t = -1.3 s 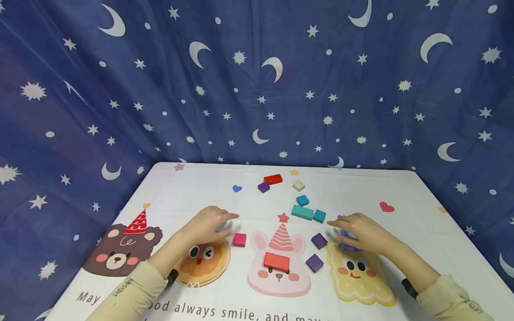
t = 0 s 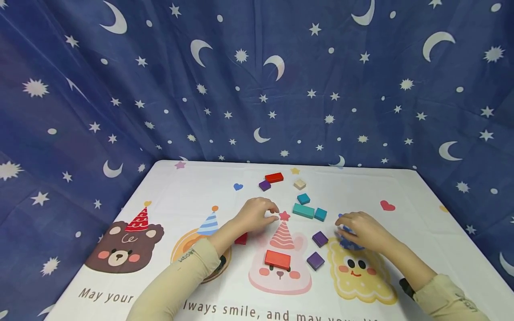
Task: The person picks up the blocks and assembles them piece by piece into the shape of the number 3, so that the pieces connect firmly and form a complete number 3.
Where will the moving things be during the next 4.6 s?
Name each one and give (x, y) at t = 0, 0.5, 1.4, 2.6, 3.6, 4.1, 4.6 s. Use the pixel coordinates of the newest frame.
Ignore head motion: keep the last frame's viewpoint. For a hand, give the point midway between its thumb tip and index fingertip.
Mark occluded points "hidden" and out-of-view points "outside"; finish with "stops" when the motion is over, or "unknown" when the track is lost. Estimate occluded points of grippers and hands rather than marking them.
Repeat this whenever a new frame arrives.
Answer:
long teal block: (304, 210) (304, 210) (303, 210) (299, 211) (283, 211) (272, 212) (269, 214)
left hand: (278, 215) (288, 209) (300, 209) (294, 210) (277, 211) (266, 213) (264, 214)
right hand: (337, 230) (336, 225) (335, 224) (333, 221) stops

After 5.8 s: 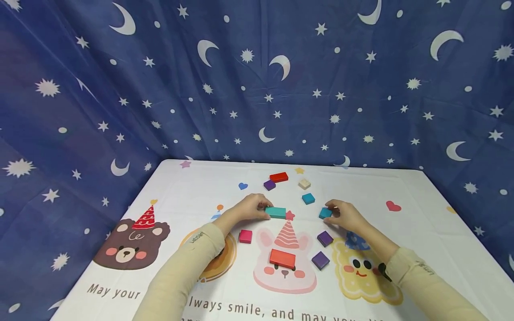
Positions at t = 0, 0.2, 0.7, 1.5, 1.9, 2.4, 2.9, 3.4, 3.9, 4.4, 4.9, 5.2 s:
small blue square block: (325, 213) (325, 213) (325, 213) (316, 212) (309, 211) (302, 211) (298, 211) stops
right hand: (324, 214) (324, 215) (325, 215) (316, 212) (309, 211) (301, 210) (296, 212) (295, 213) (294, 214) (295, 214) stops

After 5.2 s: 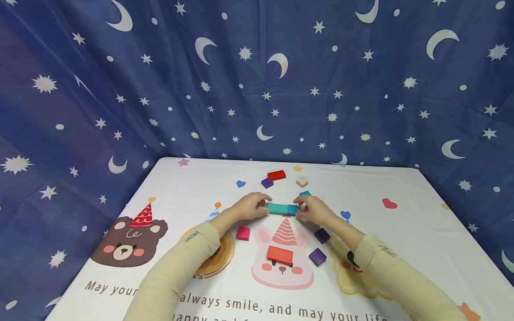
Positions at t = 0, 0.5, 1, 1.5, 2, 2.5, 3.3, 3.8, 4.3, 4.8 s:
left hand: (270, 207) (267, 211) (264, 211) (255, 206) (253, 209) stops
right hand: (295, 209) (309, 202) (311, 196) (308, 195) (307, 196) (308, 197) (299, 199) stops

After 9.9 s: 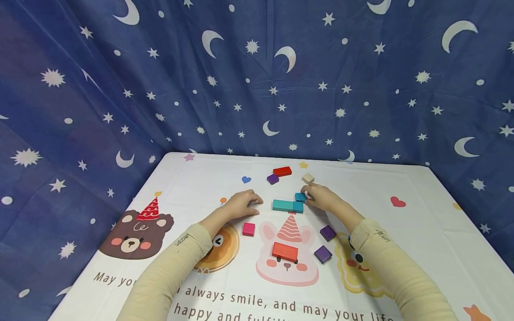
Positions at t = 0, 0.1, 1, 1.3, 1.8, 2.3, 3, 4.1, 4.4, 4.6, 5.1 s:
left hand: (260, 208) (260, 208) (260, 208) (260, 208) (260, 207) (259, 204) (260, 208) (259, 230) (257, 231) stops
right hand: (303, 198) (303, 198) (302, 199) (302, 198) (303, 199) (307, 203) (312, 214) (325, 232) stops

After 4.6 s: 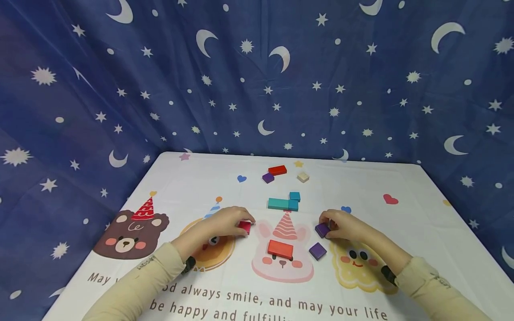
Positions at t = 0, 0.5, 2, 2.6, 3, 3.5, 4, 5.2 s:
small purple square block: (322, 230) (319, 228) (298, 217) stops
right hand: (322, 230) (318, 229) (297, 219) (297, 218) (297, 218) (296, 218) (297, 217) (305, 232)

